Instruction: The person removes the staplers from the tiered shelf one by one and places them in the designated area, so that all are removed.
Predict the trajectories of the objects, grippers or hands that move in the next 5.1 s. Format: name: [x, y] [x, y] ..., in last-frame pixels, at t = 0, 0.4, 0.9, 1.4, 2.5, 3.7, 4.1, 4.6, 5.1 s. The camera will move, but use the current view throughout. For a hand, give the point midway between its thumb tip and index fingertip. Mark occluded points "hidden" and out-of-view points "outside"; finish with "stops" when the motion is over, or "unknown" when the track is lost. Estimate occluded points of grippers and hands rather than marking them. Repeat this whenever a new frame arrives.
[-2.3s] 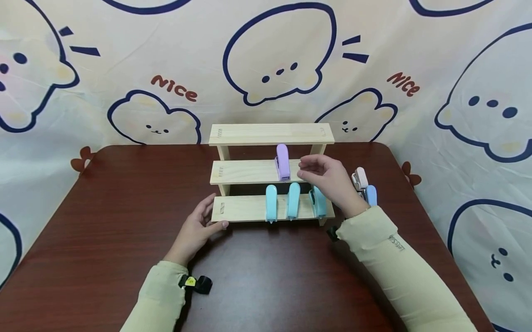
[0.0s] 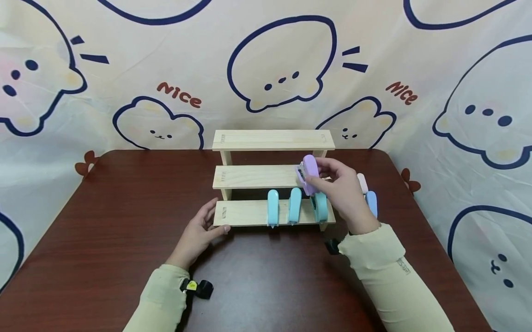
purple mini stapler: [309, 173] [323, 179] [343, 182] [362, 181] [387, 186] [387, 196] stops
right hand: [304, 168] [319, 172] [339, 175] [359, 173] [384, 180] [384, 189] [382, 192] [384, 189] [390, 180]

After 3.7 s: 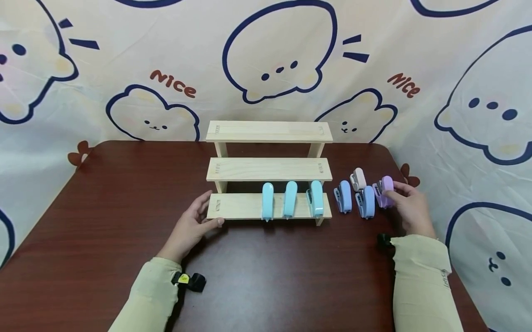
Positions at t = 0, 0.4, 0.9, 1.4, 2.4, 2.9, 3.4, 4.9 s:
right hand: [382, 185] [381, 187] [382, 185] [388, 175] [352, 171] [334, 177] [320, 186] [309, 190]

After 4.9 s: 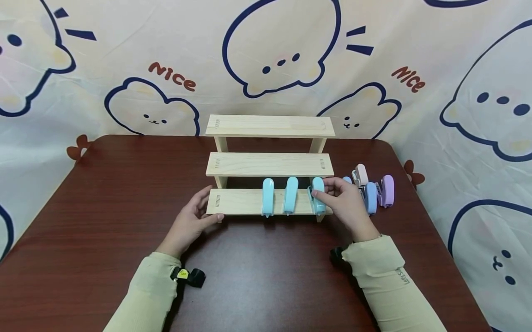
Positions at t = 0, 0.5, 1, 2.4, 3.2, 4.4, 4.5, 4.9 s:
turquoise mini stapler: [318, 196] [319, 196] [328, 200] [351, 219] [354, 228] stops
right hand: [311, 187] [312, 187] [321, 191] [346, 208] [348, 215] [355, 214] [360, 213] [364, 211]

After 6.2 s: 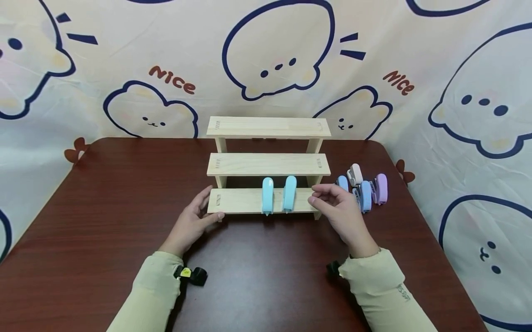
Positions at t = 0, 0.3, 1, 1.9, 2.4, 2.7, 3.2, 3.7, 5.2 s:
turquoise mini stapler: [289, 194] [289, 194] [290, 194] [289, 197] [303, 201] [310, 204] [322, 207] [334, 211] [362, 226]
right hand: [306, 194] [296, 191] [286, 187] [285, 192] [299, 196] [306, 198] [319, 201] [331, 205] [360, 219]

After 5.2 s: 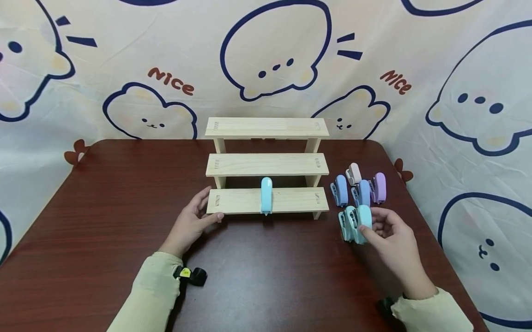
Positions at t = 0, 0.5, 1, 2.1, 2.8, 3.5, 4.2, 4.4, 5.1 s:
turquoise mini stapler: [361, 224] [369, 225] stops
right hand: [358, 218] [367, 218] [371, 215] [369, 216] [372, 210] [339, 203] [321, 203] [315, 203] [291, 201]

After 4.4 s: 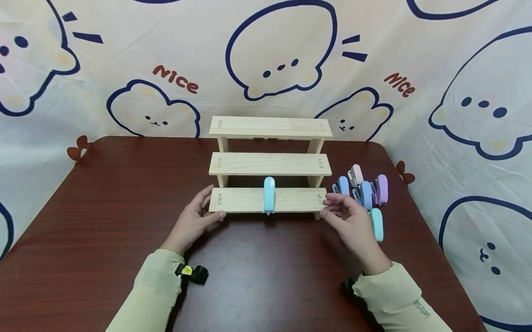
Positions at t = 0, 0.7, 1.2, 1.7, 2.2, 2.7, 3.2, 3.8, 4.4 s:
turquoise mini stapler: [269, 195] [269, 195] [269, 195] [269, 195] [269, 195] [269, 198] [275, 201] [288, 203] [299, 208]
right hand: [318, 203] [293, 201] [281, 199] [271, 194] [261, 188] [261, 191] [267, 192] [281, 195] [293, 198]

